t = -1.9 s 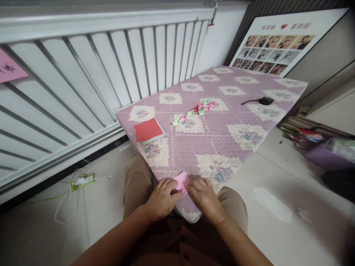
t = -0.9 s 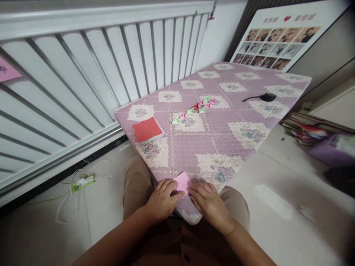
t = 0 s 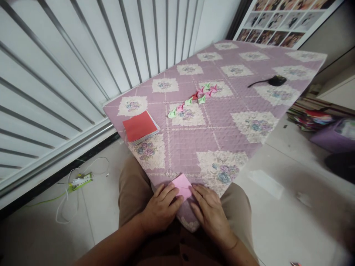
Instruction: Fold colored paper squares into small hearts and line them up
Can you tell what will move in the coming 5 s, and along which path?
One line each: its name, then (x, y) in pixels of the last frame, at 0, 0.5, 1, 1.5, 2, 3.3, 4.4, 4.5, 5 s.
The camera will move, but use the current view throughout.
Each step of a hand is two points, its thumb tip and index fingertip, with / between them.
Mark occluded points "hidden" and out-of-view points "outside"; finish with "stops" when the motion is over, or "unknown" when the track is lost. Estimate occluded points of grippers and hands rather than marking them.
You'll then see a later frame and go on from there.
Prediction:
left hand: (177, 209)/(184, 198) (177, 208)/(183, 198) (178, 208)/(183, 199) (178, 209)/(184, 198) (178, 209)/(184, 199) (176, 188)/(173, 178) (174, 187)/(175, 188) (174, 187)/(174, 188) (180, 190)/(178, 191)
right hand: (193, 202)/(188, 188) (188, 201)/(184, 191) (189, 202)/(184, 191) (189, 204)/(184, 194) (203, 199)/(198, 194) (189, 187)/(191, 178) (186, 189)/(184, 185) (185, 189)/(184, 189) (191, 190)/(188, 191)

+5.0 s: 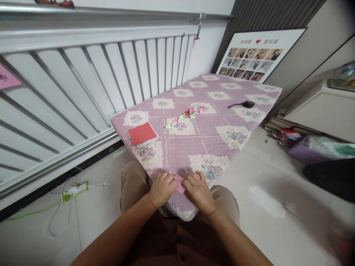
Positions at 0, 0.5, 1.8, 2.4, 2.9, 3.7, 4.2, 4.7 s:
left hand: (176, 184)/(174, 186) (172, 188)/(172, 189) (171, 183)/(168, 187) (171, 183)/(168, 186) (171, 183)/(167, 185) (174, 188)/(180, 182) (170, 191)/(177, 185) (167, 195)/(173, 188)
right hand: (184, 182)/(182, 184) (185, 187)/(185, 187) (183, 181)/(190, 186) (187, 179)/(189, 182) (177, 197)/(172, 187) (177, 199)/(172, 188) (177, 198)/(172, 189) (184, 196)/(179, 189)

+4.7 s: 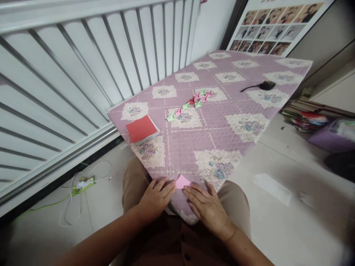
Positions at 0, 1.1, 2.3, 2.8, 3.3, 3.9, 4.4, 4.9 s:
pink origami paper: (182, 183) (177, 184) (178, 183) (178, 182) (178, 180) (180, 177) (185, 185) (184, 191)
left hand: (169, 198)/(176, 189) (168, 193)/(172, 189) (174, 187)/(174, 186) (175, 185)/(174, 185) (173, 178)/(176, 175) (180, 186)/(179, 183) (180, 189)/(177, 189) (178, 197)/(178, 195)
right hand: (188, 200)/(182, 192) (182, 188)/(178, 186) (183, 186)/(181, 189) (182, 185)/(180, 187) (182, 179)/(184, 184) (184, 180)/(186, 185) (188, 182)/(186, 183) (186, 197)/(182, 201)

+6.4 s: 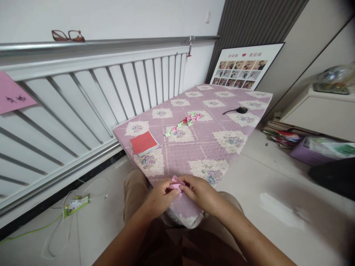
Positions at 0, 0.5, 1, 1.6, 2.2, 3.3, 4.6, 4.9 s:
pink origami paper: (176, 185) (172, 186) (173, 189) (174, 190) (173, 186) (179, 207) (175, 191) (178, 191)
left hand: (179, 191)/(180, 190) (172, 186)/(173, 186) (174, 188)/(175, 191) (178, 200)/(181, 195) (177, 194)/(178, 189) (179, 217)/(183, 214) (175, 193)/(179, 188) (176, 196)/(181, 194)
right hand: (181, 185)/(178, 185) (182, 184)/(180, 184) (184, 193)/(180, 191) (184, 193)/(182, 195) (182, 193)/(178, 190) (185, 208)/(182, 209) (179, 186)/(180, 189) (181, 182)/(183, 190)

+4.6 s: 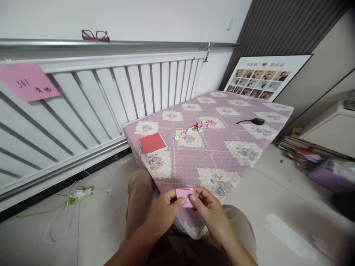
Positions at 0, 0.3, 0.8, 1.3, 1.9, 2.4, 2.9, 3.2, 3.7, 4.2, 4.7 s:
left hand: (184, 200)/(188, 195) (185, 203)/(189, 201) (180, 206)/(182, 209) (181, 194)/(180, 191) (179, 193)/(181, 191) (179, 194)/(180, 194) (179, 196)/(177, 199) (178, 197)/(178, 199) (177, 203)/(182, 198) (177, 208)/(183, 200) (176, 210)/(181, 200)
right hand: (190, 193)/(190, 196) (192, 189)/(193, 197) (185, 188)/(187, 195) (186, 187)/(185, 190) (188, 195)/(188, 192) (188, 195)/(188, 195) (190, 198)/(187, 199) (190, 199)/(186, 199) (192, 201)/(186, 197) (189, 205)/(183, 197) (187, 211)/(181, 200)

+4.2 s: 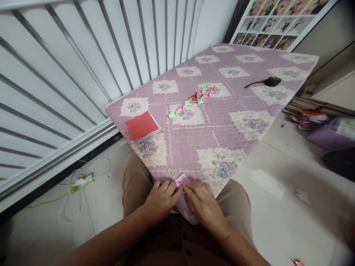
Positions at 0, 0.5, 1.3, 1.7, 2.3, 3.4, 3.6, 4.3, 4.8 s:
left hand: (176, 198)/(182, 188) (174, 199)/(179, 187) (177, 182)/(178, 178) (179, 184)/(178, 180) (177, 185)/(178, 184) (172, 187)/(171, 189) (171, 186)/(170, 189) (172, 183)/(168, 187) (172, 183)/(168, 187)
right hand: (189, 194)/(181, 186) (187, 200)/(180, 188) (186, 199)/(181, 189) (188, 199)/(183, 191) (187, 187)/(183, 180) (182, 184)/(182, 184) (182, 181)/(183, 184) (180, 178)/(186, 184) (180, 177)/(186, 184)

